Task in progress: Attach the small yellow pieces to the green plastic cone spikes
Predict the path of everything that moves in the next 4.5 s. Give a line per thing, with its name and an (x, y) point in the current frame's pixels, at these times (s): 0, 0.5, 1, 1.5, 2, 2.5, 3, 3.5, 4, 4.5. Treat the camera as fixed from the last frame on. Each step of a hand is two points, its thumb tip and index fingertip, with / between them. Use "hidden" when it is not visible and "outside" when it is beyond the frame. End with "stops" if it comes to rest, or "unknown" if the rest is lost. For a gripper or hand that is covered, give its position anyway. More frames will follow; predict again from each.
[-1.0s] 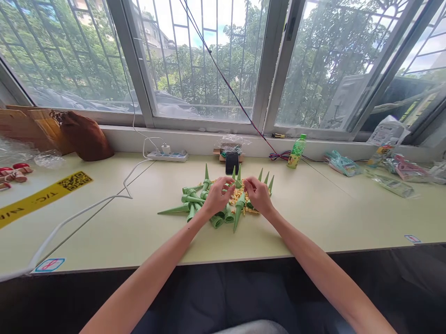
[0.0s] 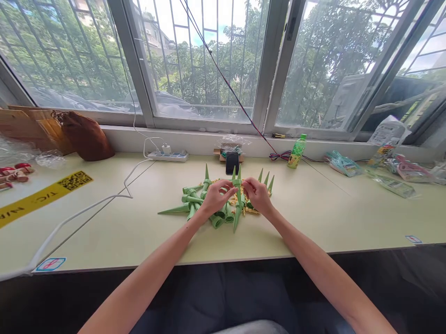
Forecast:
left hand: (239, 188)/(235, 188) (239, 189)/(235, 187) (231, 179)/(234, 194) (232, 179)/(239, 199) (232, 180)/(238, 203) (238, 187)/(233, 199) (241, 195)/(237, 192) (238, 193)/(239, 186) (238, 185)/(237, 198) (239, 188)/(234, 198)

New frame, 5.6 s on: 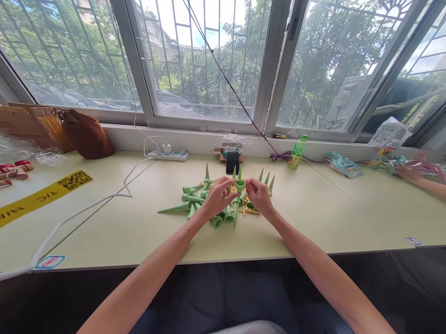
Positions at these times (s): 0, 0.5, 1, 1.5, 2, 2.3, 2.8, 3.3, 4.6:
left hand: (240, 193)/(240, 182) (240, 193)/(241, 183) (238, 192)/(241, 184) (235, 190)/(241, 186) (235, 181)/(233, 196) (238, 184)/(232, 201) (242, 193)/(239, 195) (240, 192)/(241, 189) (241, 189)/(235, 198)

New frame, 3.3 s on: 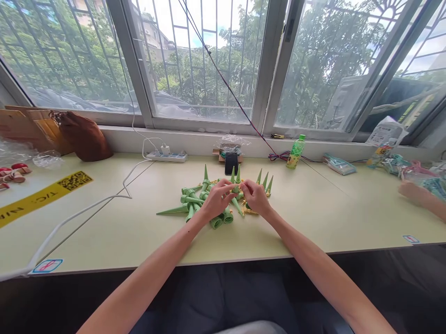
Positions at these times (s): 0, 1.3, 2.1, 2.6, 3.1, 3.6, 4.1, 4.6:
left hand: (239, 193)/(240, 190) (239, 189)/(234, 199) (240, 194)/(240, 189) (238, 193)/(242, 185) (236, 192)/(242, 186) (235, 190)/(240, 183) (238, 188)/(230, 202) (241, 193)/(236, 200)

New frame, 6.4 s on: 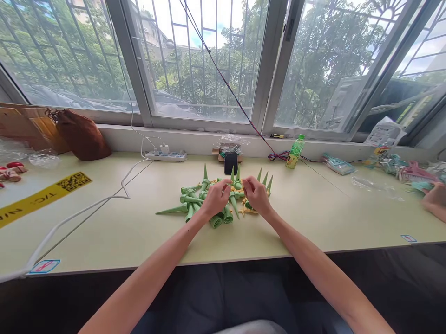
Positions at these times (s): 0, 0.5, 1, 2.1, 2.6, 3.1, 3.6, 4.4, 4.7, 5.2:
left hand: (231, 186)/(235, 184) (238, 186)/(235, 201) (238, 189)/(231, 198) (238, 192)/(239, 184) (237, 192)/(238, 184) (236, 193)/(237, 186) (233, 193)/(237, 189) (230, 182)/(229, 201) (235, 187)/(225, 202) (240, 195)/(233, 201)

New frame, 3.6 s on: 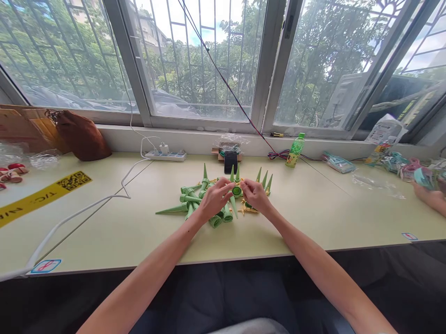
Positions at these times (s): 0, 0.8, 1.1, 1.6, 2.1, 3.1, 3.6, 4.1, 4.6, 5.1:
left hand: (233, 192)/(237, 188) (230, 181)/(229, 201) (234, 186)/(225, 201) (240, 194)/(233, 200) (241, 197)/(238, 197) (236, 189)/(237, 186) (238, 188)/(228, 200) (241, 192)/(234, 195) (239, 193)/(236, 187) (234, 193)/(236, 189)

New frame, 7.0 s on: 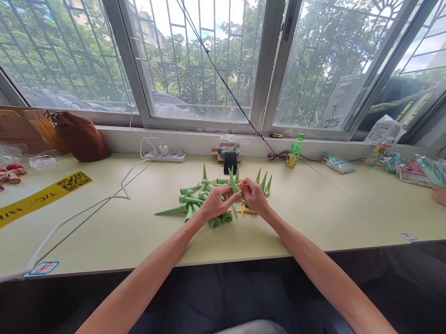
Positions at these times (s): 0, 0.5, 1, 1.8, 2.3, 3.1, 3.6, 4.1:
green plastic cone spike: (233, 185) (235, 187) (237, 192) (238, 189) (237, 191) (236, 188) (236, 192) (237, 193)
left hand: (241, 195)/(232, 201) (238, 198)/(238, 196) (236, 197)/(241, 190) (239, 188)/(233, 200) (240, 192)/(234, 197) (238, 195)/(239, 189) (235, 194)/(239, 190) (232, 194)/(237, 191)

